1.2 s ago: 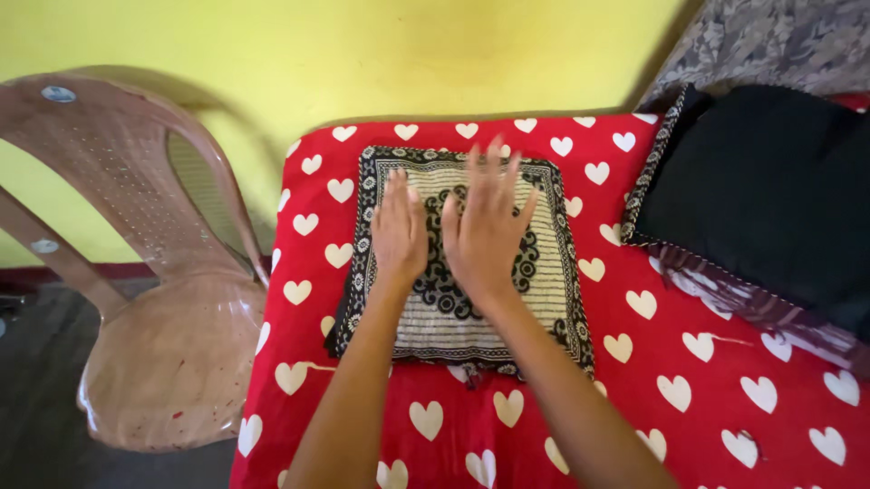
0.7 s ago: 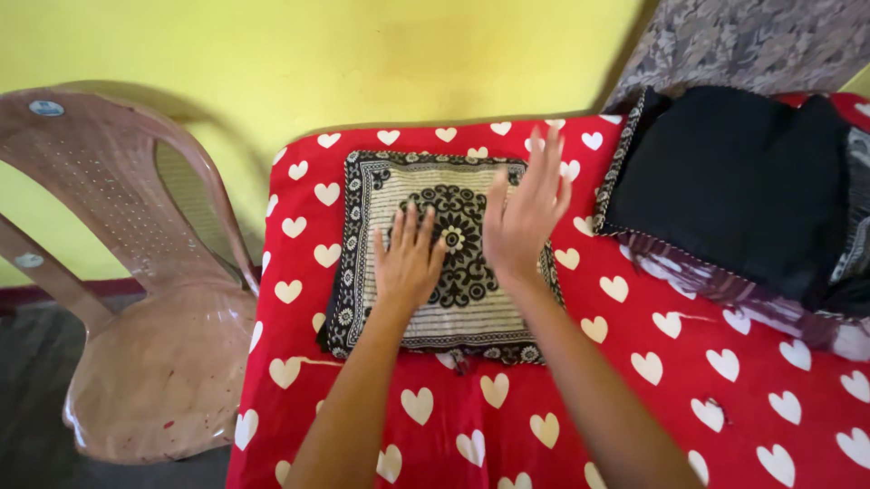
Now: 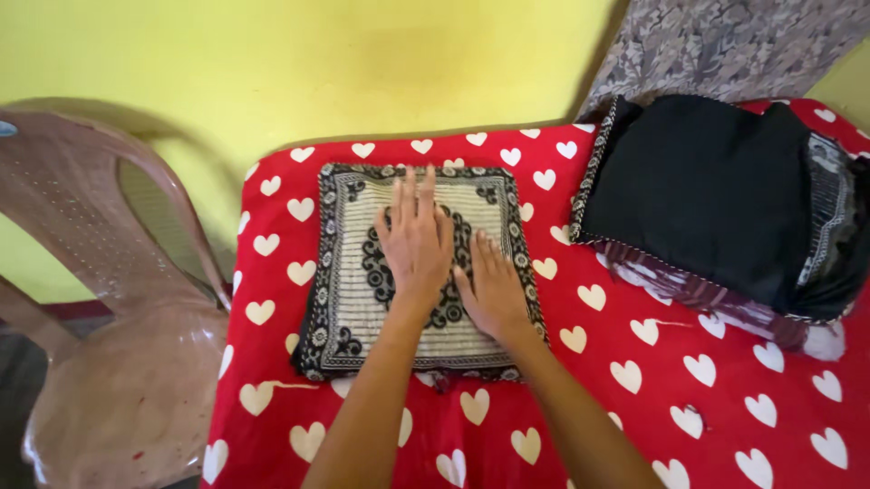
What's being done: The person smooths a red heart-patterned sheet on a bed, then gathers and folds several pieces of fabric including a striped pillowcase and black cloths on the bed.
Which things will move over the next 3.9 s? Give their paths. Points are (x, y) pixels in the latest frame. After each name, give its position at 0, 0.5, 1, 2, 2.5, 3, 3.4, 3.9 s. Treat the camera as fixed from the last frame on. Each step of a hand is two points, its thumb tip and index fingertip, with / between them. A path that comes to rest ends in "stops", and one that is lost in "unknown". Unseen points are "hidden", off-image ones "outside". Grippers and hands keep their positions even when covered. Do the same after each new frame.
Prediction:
black and cream patterned cushion: (419, 266) (419, 266) (419, 266) (432, 261) (411, 212) (401, 217) stops
left hand: (441, 214)/(427, 177) (423, 212)/(402, 177) (265, 227)/(255, 216) (381, 235)/(357, 257) (342, 215)/(329, 233) (342, 230)/(321, 193) (416, 311)/(418, 247) (408, 330)/(430, 254)
right hand: (463, 253)/(489, 214) (460, 211)/(480, 175) (585, 218)/(571, 206) (487, 246)/(495, 261) (460, 206)/(475, 199) (457, 229)/(448, 204) (457, 333)/(475, 270) (427, 343)/(422, 334)

